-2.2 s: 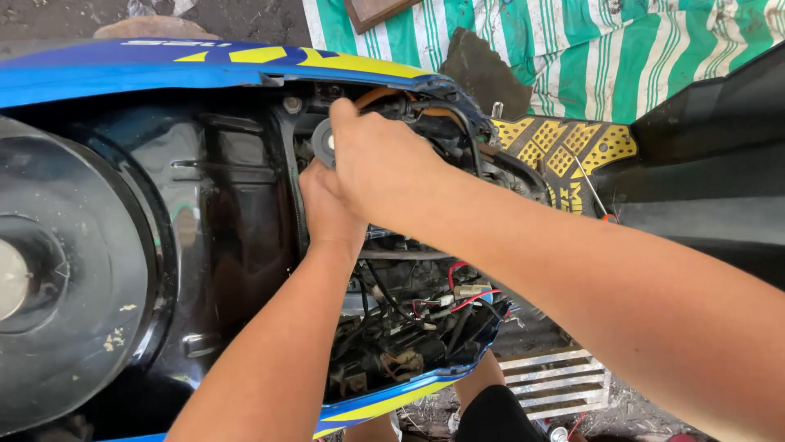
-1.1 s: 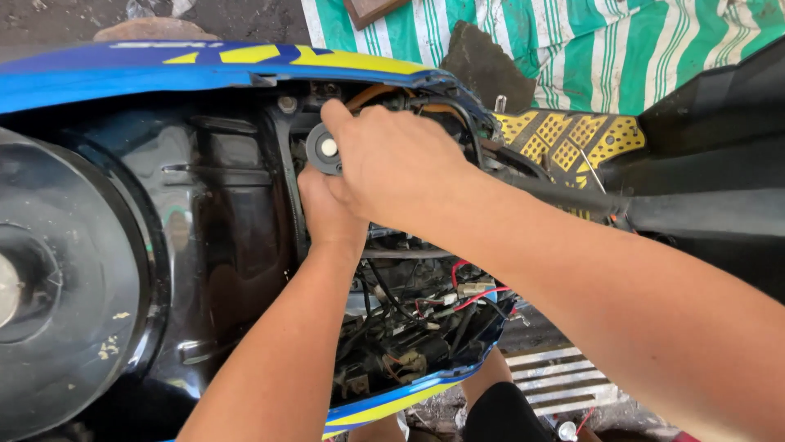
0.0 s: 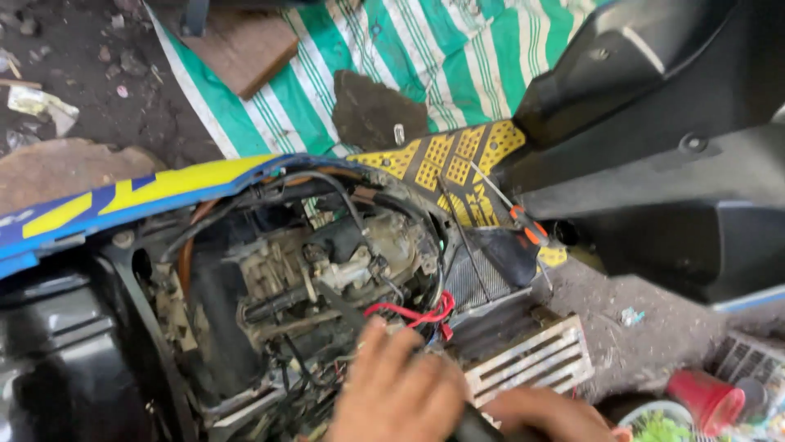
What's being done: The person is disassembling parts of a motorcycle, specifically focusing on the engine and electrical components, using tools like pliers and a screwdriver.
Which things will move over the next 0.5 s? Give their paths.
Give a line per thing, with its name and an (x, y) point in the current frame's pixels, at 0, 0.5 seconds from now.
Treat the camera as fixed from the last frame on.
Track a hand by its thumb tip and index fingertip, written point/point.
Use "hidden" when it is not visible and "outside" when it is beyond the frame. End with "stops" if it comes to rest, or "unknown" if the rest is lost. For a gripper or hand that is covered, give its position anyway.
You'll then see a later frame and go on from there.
black long-handled wrench: (399, 356) (497, 270)
left hand: (437, 376)/(429, 360) (508, 326)/(525, 312)
right hand: (219, 441)/(211, 398) (615, 354)/(616, 341)

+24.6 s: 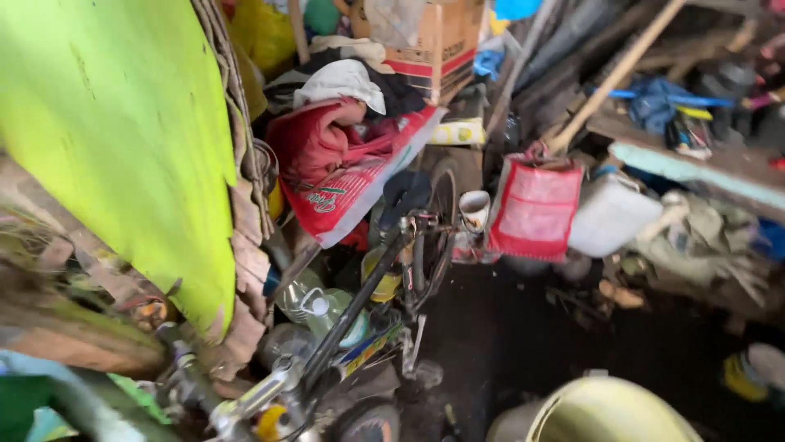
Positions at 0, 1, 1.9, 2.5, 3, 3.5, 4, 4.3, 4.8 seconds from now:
bundle of white, grey and black clothes: (343, 86) (343, 86) (349, 81) (358, 65) (366, 70) (367, 78) (361, 80) (362, 89) (362, 89)
red and pink backpack: (321, 141) (321, 141) (335, 137) (324, 122) (316, 134) (320, 132) (319, 136) (319, 122) (319, 126)
small flat tan piece: hidden hidden hidden hidden hidden hidden hidden (329, 94) (340, 71)

